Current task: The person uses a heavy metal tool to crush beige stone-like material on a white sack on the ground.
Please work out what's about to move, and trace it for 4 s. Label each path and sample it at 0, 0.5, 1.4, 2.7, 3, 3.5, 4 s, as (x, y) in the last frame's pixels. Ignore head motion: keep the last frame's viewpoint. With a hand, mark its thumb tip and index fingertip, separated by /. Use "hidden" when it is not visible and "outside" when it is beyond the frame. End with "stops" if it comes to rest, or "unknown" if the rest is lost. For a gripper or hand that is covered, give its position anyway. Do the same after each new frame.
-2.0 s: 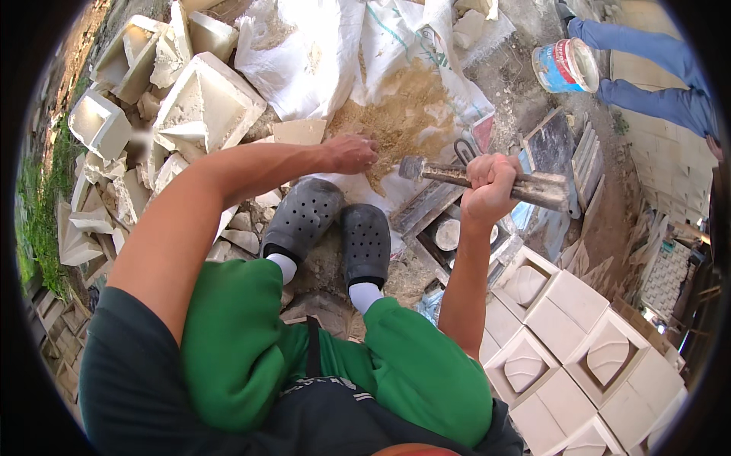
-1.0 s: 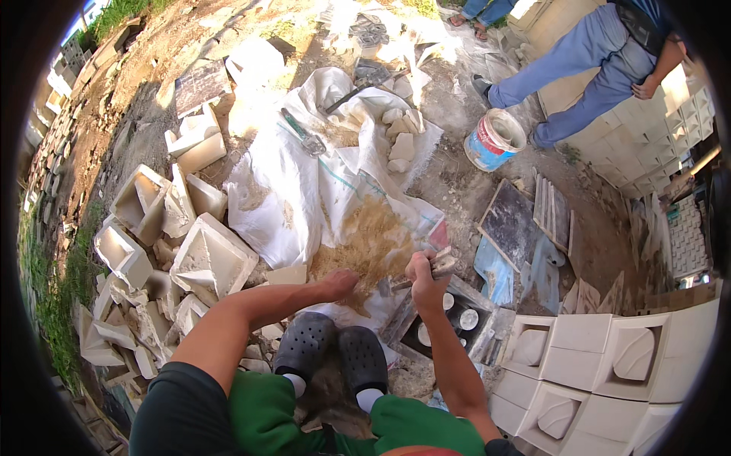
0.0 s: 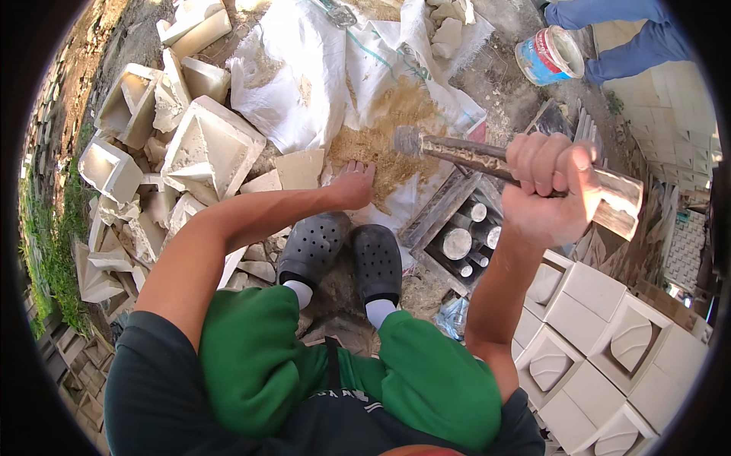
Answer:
heavy metal pounding tool: (514, 169) (437, 157) (458, 178) (452, 184) (465, 188) (527, 190) (514, 172)
left hand: (367, 188)/(367, 165) (338, 149)/(340, 148) (365, 193)/(357, 160) (371, 174)/(368, 171) (374, 171)/(376, 169) (367, 142)/(368, 137) (355, 160)/(359, 158)
right hand: (579, 155)/(560, 185) (445, 130)/(448, 149) (470, 161)/(472, 182) (471, 167)/(471, 188) (483, 170)/(481, 191) (560, 171)/(550, 202) (533, 135)/(534, 172)

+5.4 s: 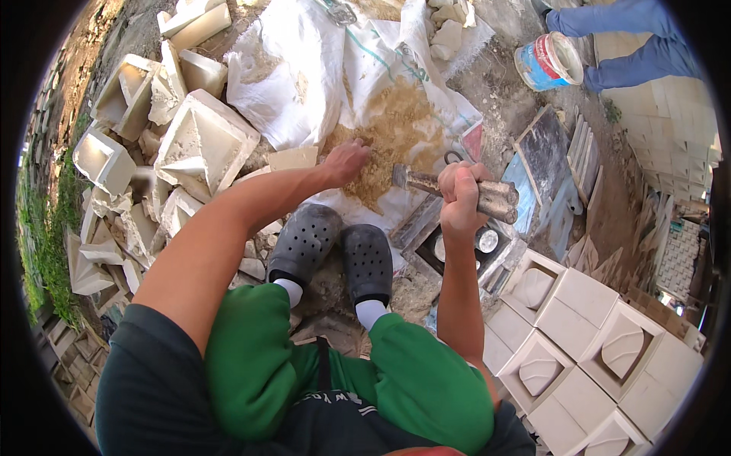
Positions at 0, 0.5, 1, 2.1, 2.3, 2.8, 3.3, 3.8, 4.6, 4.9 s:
heavy metal pounding tool: (455, 188) (462, 190) (463, 191) (469, 190) (472, 193) (492, 197) (461, 180) (485, 165) (477, 146) (444, 135)
left hand: (355, 162)/(362, 156) (365, 168)/(366, 160) (371, 172)/(369, 166) (366, 188)/(367, 167) (361, 175)/(364, 164) (359, 166)/(345, 133) (358, 157)/(356, 132) (353, 157)/(365, 144) (352, 133)/(356, 124) (348, 146)/(354, 135)
right hand: (461, 169)/(463, 192) (472, 171)/(472, 192) (474, 172)/(473, 192) (482, 174)/(481, 193) (486, 174)/(485, 196) (516, 175)/(513, 197) (481, 157)/(478, 179) (530, 143)/(524, 173) (480, 118)/(484, 148) (465, 106)/(471, 133)

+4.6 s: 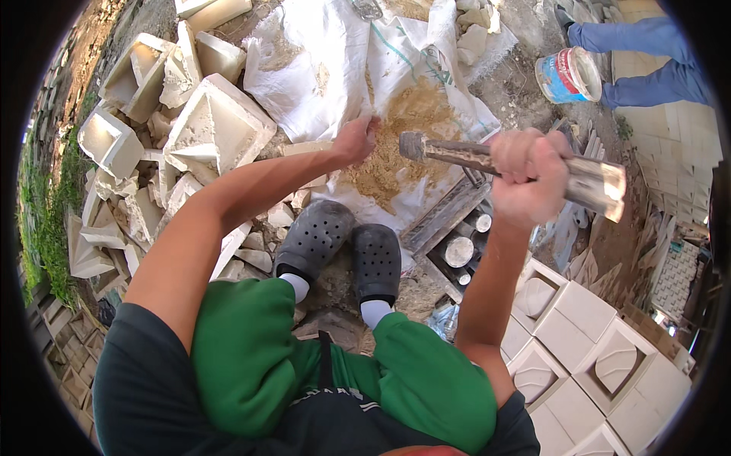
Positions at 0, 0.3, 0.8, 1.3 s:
heavy metal pounding tool: (511, 164) (477, 148) (449, 156) (440, 155)
left hand: (373, 131)/(378, 122) (368, 144)/(374, 133) (376, 114)/(373, 113) (385, 101)/(379, 100)
right hand: (517, 137)/(517, 167) (501, 122)/(503, 149) (451, 137)/(460, 156) (440, 133)/(445, 152)

